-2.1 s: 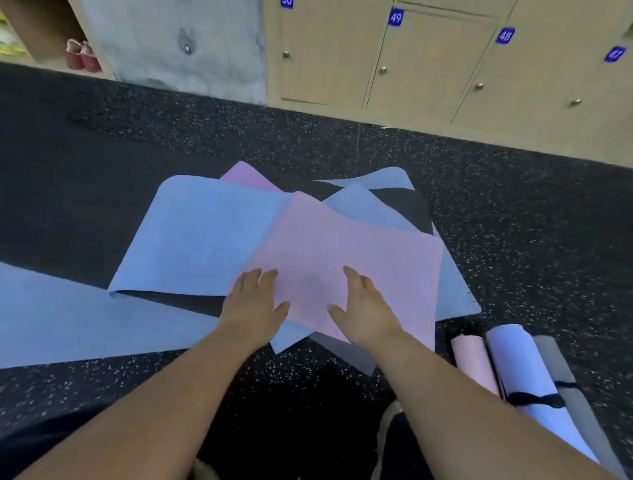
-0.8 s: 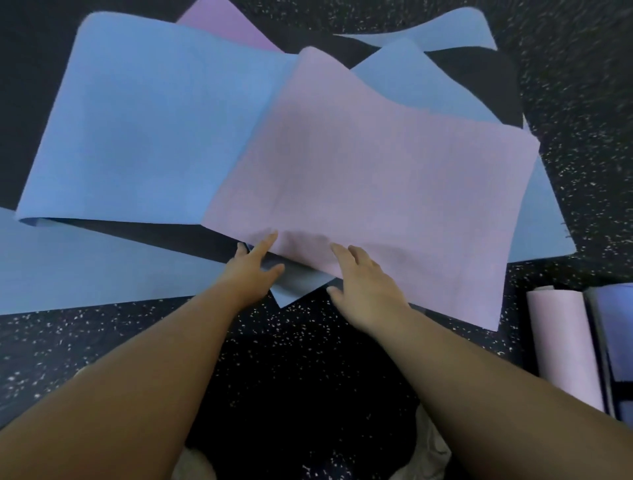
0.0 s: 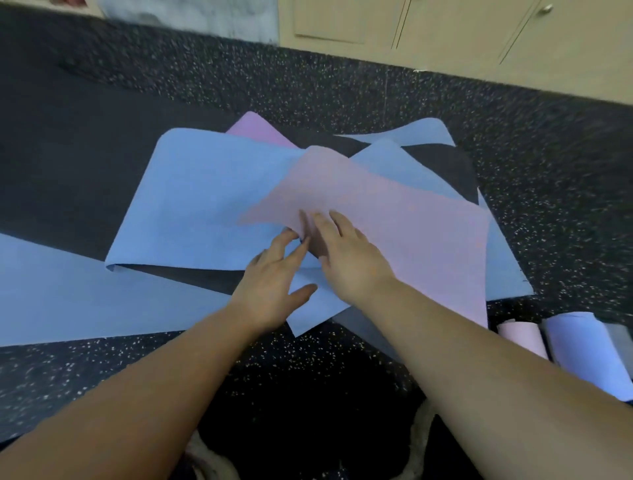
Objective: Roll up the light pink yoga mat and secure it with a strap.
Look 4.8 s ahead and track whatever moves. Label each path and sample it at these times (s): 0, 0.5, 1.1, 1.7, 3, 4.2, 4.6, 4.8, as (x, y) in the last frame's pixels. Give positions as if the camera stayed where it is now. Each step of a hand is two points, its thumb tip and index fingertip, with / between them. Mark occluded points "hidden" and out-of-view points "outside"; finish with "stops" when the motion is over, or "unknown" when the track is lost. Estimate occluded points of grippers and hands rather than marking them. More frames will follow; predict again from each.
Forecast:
light pink yoga mat: (381, 223) (405, 158) (460, 188) (482, 261) (455, 203) (311, 263) stops
left hand: (316, 282)/(307, 233) (339, 323)/(326, 213) (337, 257)/(321, 144) (329, 253)/(383, 210) (138, 245)/(251, 144) (268, 384)/(284, 320) (278, 360)/(299, 323) (277, 376)/(292, 339)
right hand: (324, 255)/(314, 206) (327, 228)/(291, 136) (342, 220)/(330, 169) (465, 273)/(425, 173) (519, 273)/(545, 153) (321, 341)/(310, 320) (331, 380)/(326, 345) (339, 372)/(321, 347)

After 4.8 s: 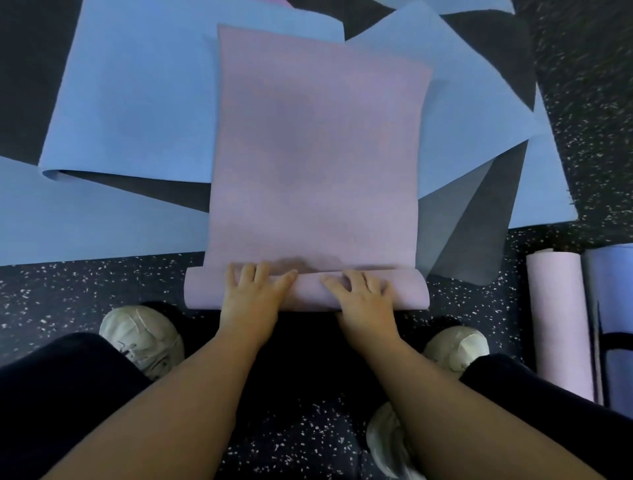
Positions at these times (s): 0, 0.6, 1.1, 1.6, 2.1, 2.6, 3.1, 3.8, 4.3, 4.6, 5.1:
light pink yoga mat: (313, 183) (313, 198) (312, 202) (313, 203) (313, 205) (313, 203) (313, 202) (314, 197) (313, 190) (314, 187) (313, 177)
left hand: (274, 308)/(291, 270) (266, 354)/(287, 311) (274, 347)/(289, 318) (277, 336)/(302, 308) (281, 327)/(286, 319) (275, 326)/(273, 318) (279, 323)/(274, 311) (281, 296)/(279, 282) (285, 309)/(288, 259) (285, 296)/(288, 247) (291, 272)/(292, 224)
right hand: (345, 306)/(326, 279) (346, 357)/(333, 316) (346, 353)/(337, 331) (343, 348)/(332, 320) (352, 347)/(342, 330) (348, 313)/(343, 301) (351, 307)/(345, 306) (333, 314)/(351, 266) (334, 290)/(348, 244) (345, 291)/(347, 258) (335, 281)/(339, 228)

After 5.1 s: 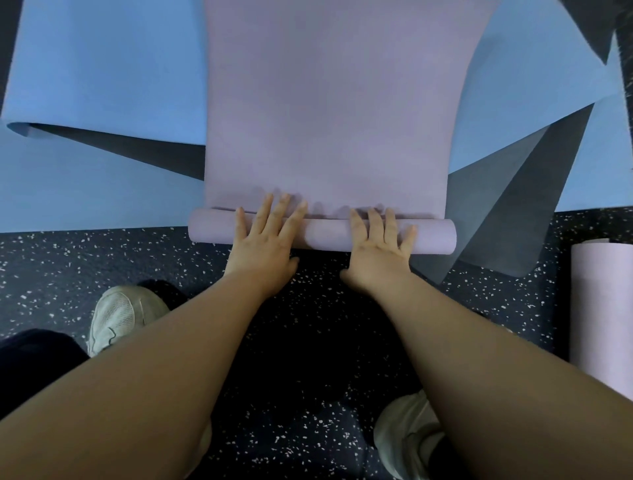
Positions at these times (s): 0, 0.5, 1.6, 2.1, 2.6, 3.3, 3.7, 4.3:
light pink yoga mat: (328, 141) (327, 141) (327, 142) (319, 208) (322, 225) (324, 218) (325, 215) (327, 204)
left hand: (297, 252)/(301, 197) (285, 278)/(306, 219) (277, 229)/(300, 182) (271, 308)/(283, 271) (287, 295)/(289, 256) (285, 268)/(284, 257) (294, 268)/(287, 235) (301, 224)/(296, 203)
right hand: (348, 264)/(355, 203) (346, 255)/(352, 200) (364, 236)/(364, 195) (351, 295)/(358, 272) (345, 320)/(355, 277) (355, 275)/(355, 257) (356, 257)/(357, 249) (354, 290)/(353, 246)

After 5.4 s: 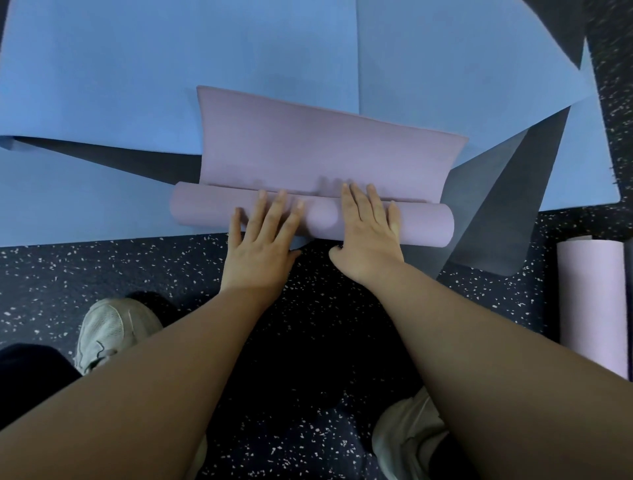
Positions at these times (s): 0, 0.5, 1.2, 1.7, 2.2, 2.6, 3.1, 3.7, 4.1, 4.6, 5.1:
light pink yoga mat: (318, 190) (323, 183) (320, 175) (305, 266) (303, 272) (301, 262) (297, 246) stops
black strap: hidden hidden hidden hidden hidden hidden hidden hidden hidden (354, 286) (408, 258)
left hand: (300, 247)/(293, 206) (296, 224)/(298, 161) (292, 204)/(304, 147) (269, 315)/(276, 265) (289, 292)/(285, 248) (286, 265)/(275, 221) (295, 254)/(269, 199) (291, 271)/(286, 218) stops
right hand: (339, 242)/(349, 178) (346, 230)/(349, 185) (363, 214)/(353, 169) (346, 280)/(341, 257) (339, 318)/(337, 272) (329, 313)/(335, 246) (331, 266)/(323, 201) (329, 367)/(329, 331) (348, 333)/(340, 314) (353, 289)/(350, 285) (427, 263)/(425, 249)

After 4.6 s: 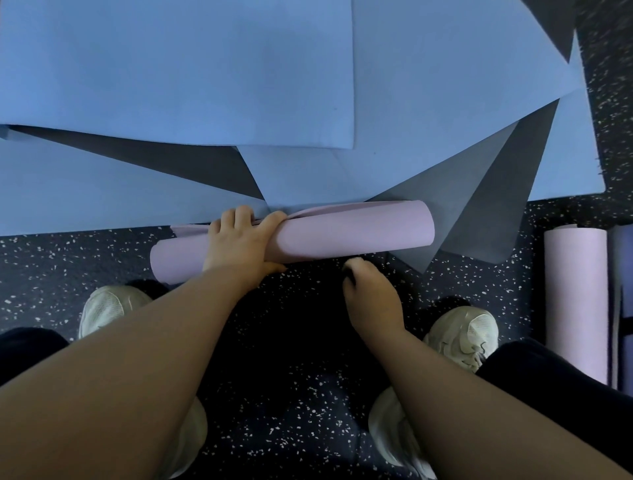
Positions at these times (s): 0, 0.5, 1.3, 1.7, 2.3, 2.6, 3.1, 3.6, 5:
light pink yoga mat: (296, 239) (295, 238) (291, 247) (287, 255) (326, 221) (318, 228) (267, 303) (176, 426) (162, 370)
black strap: (349, 274) (401, 246) (394, 260) (391, 266) (422, 211) (493, 140) (345, 346) (296, 294) (224, 272)
left hand: (287, 262)/(282, 209) (288, 261)/(282, 211) (321, 261)/(308, 209) (358, 265)/(366, 199) (362, 240)/(335, 141) (360, 257)/(316, 138) (317, 358)/(255, 201) unknown
right hand: (348, 276)/(345, 273) (419, 251)/(417, 237) (384, 253)/(428, 230) (391, 270)/(428, 237) (419, 227)/(468, 151) (473, 188)/outside unknown

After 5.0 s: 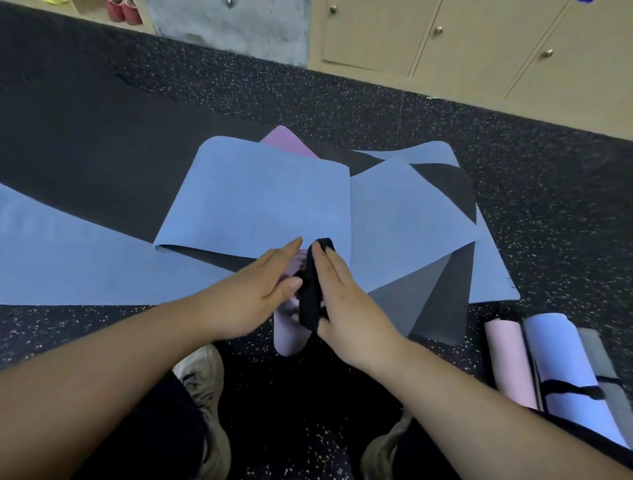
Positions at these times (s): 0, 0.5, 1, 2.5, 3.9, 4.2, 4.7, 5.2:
light pink yoga mat: (293, 309) (296, 313) (295, 321) (309, 294) (336, 245) (419, 204) outside outside
black strap: (311, 285) (316, 285) (306, 270) (291, 302) (315, 289) (400, 283) outside outside
left hand: (299, 279)/(299, 234) (315, 268)/(308, 233) (326, 285)/(321, 272) (274, 279)/(287, 281) (328, 299)/(315, 241) (407, 274)/(401, 194) outside/(624, 254) outside
right hand: (305, 307)/(313, 239) (304, 299)/(316, 233) (298, 302)/(310, 218) (297, 299)/(344, 236) (318, 290)/(354, 253) (411, 275)/(463, 217) outside outside

